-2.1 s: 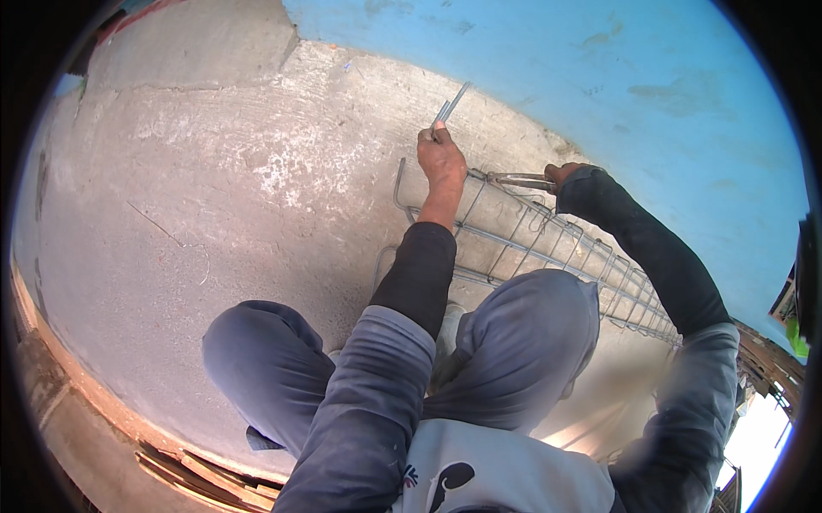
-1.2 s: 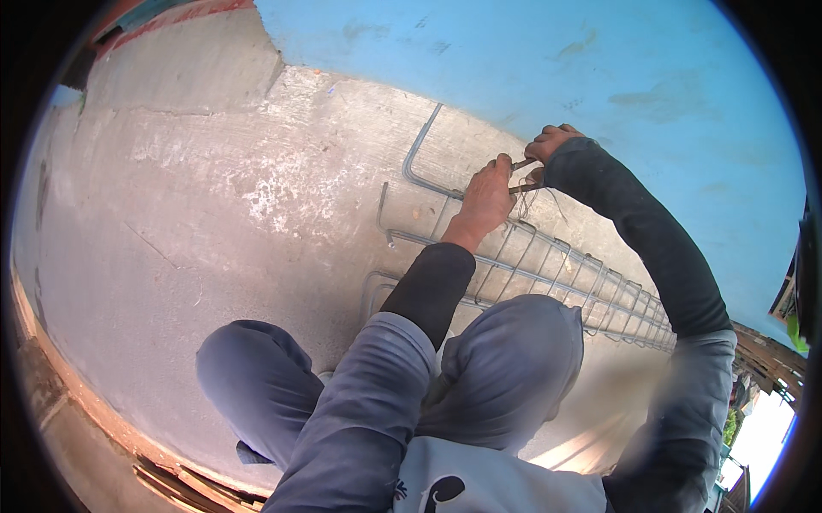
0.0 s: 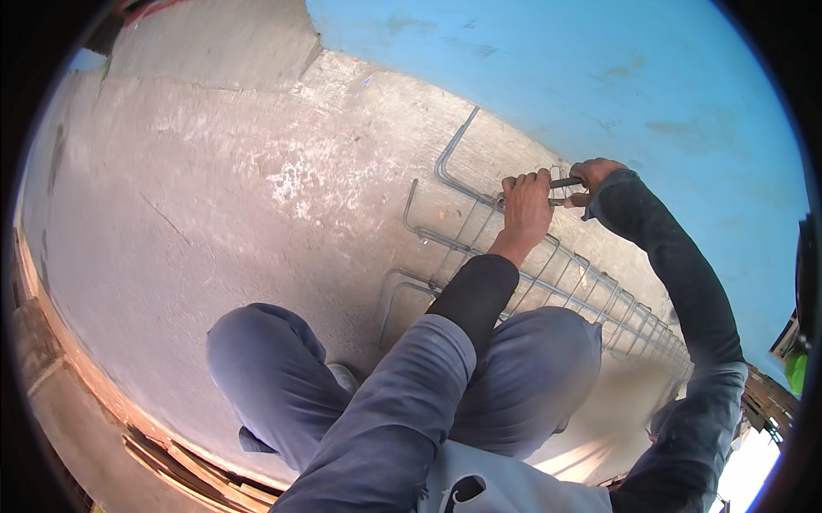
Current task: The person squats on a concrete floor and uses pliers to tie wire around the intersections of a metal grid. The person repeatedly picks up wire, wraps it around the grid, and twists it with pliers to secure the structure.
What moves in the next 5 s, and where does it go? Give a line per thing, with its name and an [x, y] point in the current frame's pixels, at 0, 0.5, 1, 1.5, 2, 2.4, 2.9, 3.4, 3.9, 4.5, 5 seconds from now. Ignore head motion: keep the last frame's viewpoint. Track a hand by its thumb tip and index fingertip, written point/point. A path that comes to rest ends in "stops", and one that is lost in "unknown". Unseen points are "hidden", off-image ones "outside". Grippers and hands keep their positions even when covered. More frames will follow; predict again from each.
metal pliers: [557, 191] [555, 182] [554, 191] [552, 191] [556, 191] [568, 207] [571, 294] [515, 448] outside outside outside
bent piece of tie wire: [561, 182] [567, 190] [560, 216] [561, 175] [554, 164] [571, 228] [502, 288] [365, 386] outside outside outside
left hand: [546, 200]/[547, 186] [547, 196]/[543, 174] [543, 206]/[539, 180] [537, 200]/[536, 187] [539, 199]/[539, 176] [543, 207]/[546, 201] [542, 272]/[555, 249] [406, 420]/[414, 406] outside outside outside
right hand: [575, 202]/[582, 182] [577, 172]/[570, 157] [577, 197]/[592, 197] [590, 206]/[578, 164] [576, 199]/[593, 201] [575, 216]/[590, 216] [584, 316]/[567, 317] [516, 491]/[503, 464] outside outside outside

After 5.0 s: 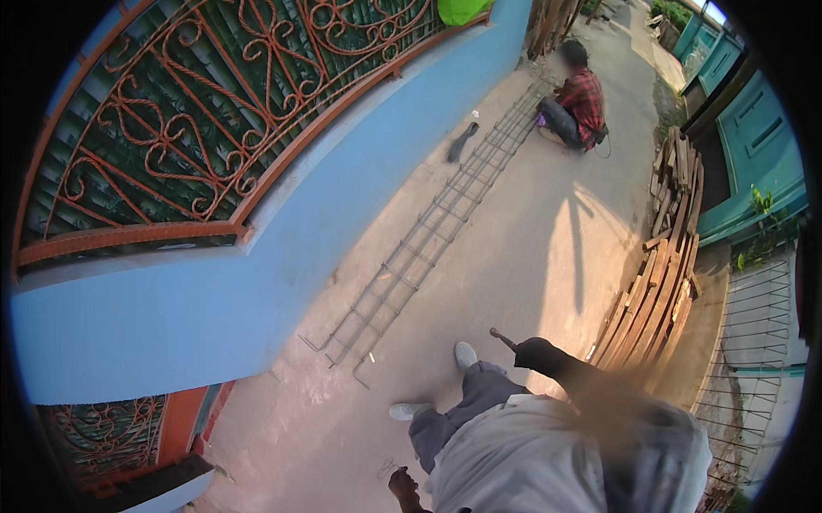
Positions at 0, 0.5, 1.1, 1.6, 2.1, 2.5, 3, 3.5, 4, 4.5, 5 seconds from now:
metal pliers: [506, 341] [547, 324] [519, 330] [532, 303] [544, 160] [524, 178] [528, 192] [546, 109] [523, 232] [516, 199] [554, 95]
bent piece of tie wire: [388, 469] [387, 450] [341, 377] [355, 378] [396, 368] [405, 373] [399, 360] [386, 360] [401, 364] [385, 361] [388, 359]
left hand: [404, 468]/[408, 469] [405, 450]/[407, 451] [350, 382]/[355, 385] [367, 383]/[371, 384] [418, 371]/[416, 370] [422, 374]/[422, 374] [416, 358]/[419, 359] [404, 361]/[409, 362] [419, 363]/[423, 363] [411, 369]/[408, 361] [410, 370]/[407, 361]
right hand: [521, 366]/[524, 362] [551, 350]/[551, 348] [522, 358]/[528, 359] [537, 317]/[540, 321] [541, 181]/[545, 185] [524, 195]/[529, 199] [535, 205]/[532, 192] [538, 113]/[539, 112] [526, 239]/[531, 242] [528, 211]/[531, 210] [553, 95]/[552, 93]

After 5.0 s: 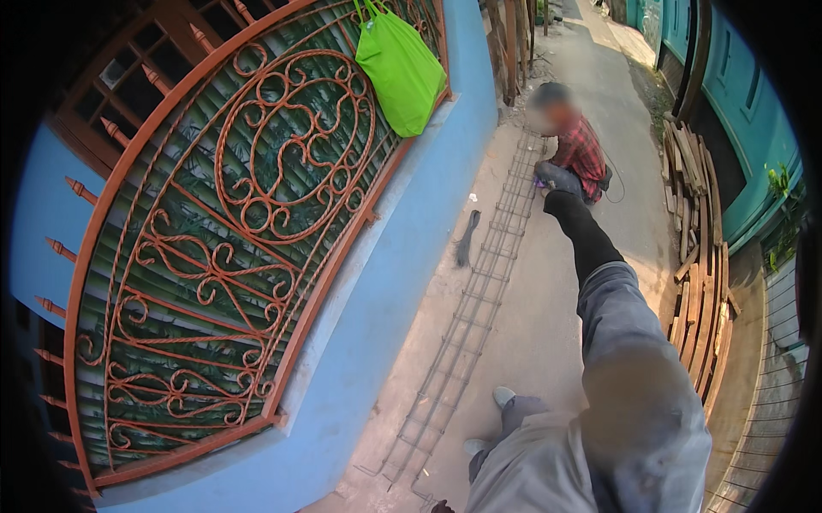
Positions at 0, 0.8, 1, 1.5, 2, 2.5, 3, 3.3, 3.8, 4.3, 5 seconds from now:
metal pliers: [543, 191] [540, 219] [537, 259] [539, 335] [533, 307] [520, 342] [506, 376] [514, 389] [538, 407] [557, 388] [592, 301]
bent piece of tie wire: [429, 500] [431, 500] [434, 500] [452, 503] [445, 498] [435, 488] [453, 489] outside outside outside [460, 425]
left hand: [450, 504]/[448, 496] [450, 497]/[453, 496] [452, 496]/[456, 495] [465, 501]/[470, 501] [458, 494]/[463, 493] [453, 486]/[458, 486] [466, 484]/[467, 484] outside outside outside [464, 433]/[468, 434]
right hand: [542, 193]/[541, 188] [549, 233]/[547, 232] [541, 269]/[549, 272] [543, 348]/[530, 334] [538, 329]/[543, 329] [541, 388]/[544, 385] [513, 382]/[521, 379] [530, 395]/[533, 391] [553, 425]/[556, 422] [562, 405]/[566, 408] [596, 307]/[599, 318]

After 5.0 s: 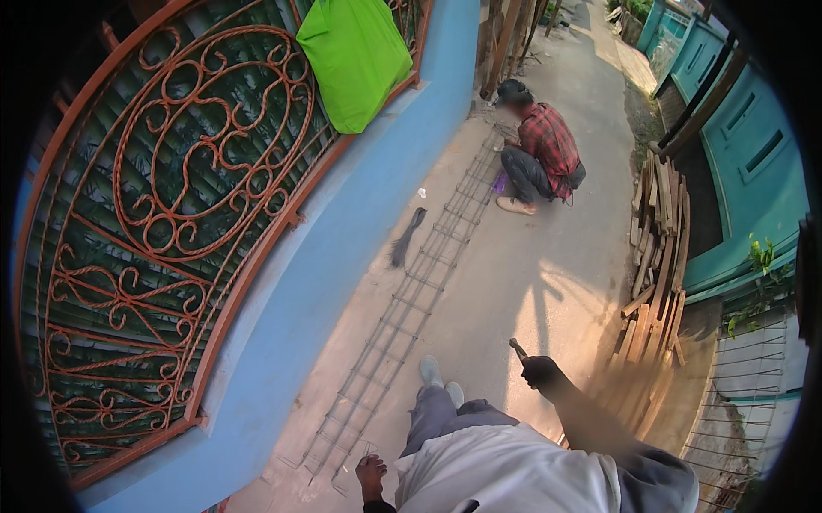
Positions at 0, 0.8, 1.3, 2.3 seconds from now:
metal pliers: [520, 353] [526, 181] [535, 155] [514, 158]
bent piece of tie wire: [369, 448] [369, 354] [441, 345] [474, 292]
left hand: [373, 457]/[376, 457] [373, 357]/[377, 359] [444, 351]/[446, 352] [483, 293]/[485, 298]
right hand: [523, 360]/[524, 372] [527, 186]/[524, 196] [536, 158]/[537, 166] [516, 163]/[521, 168]

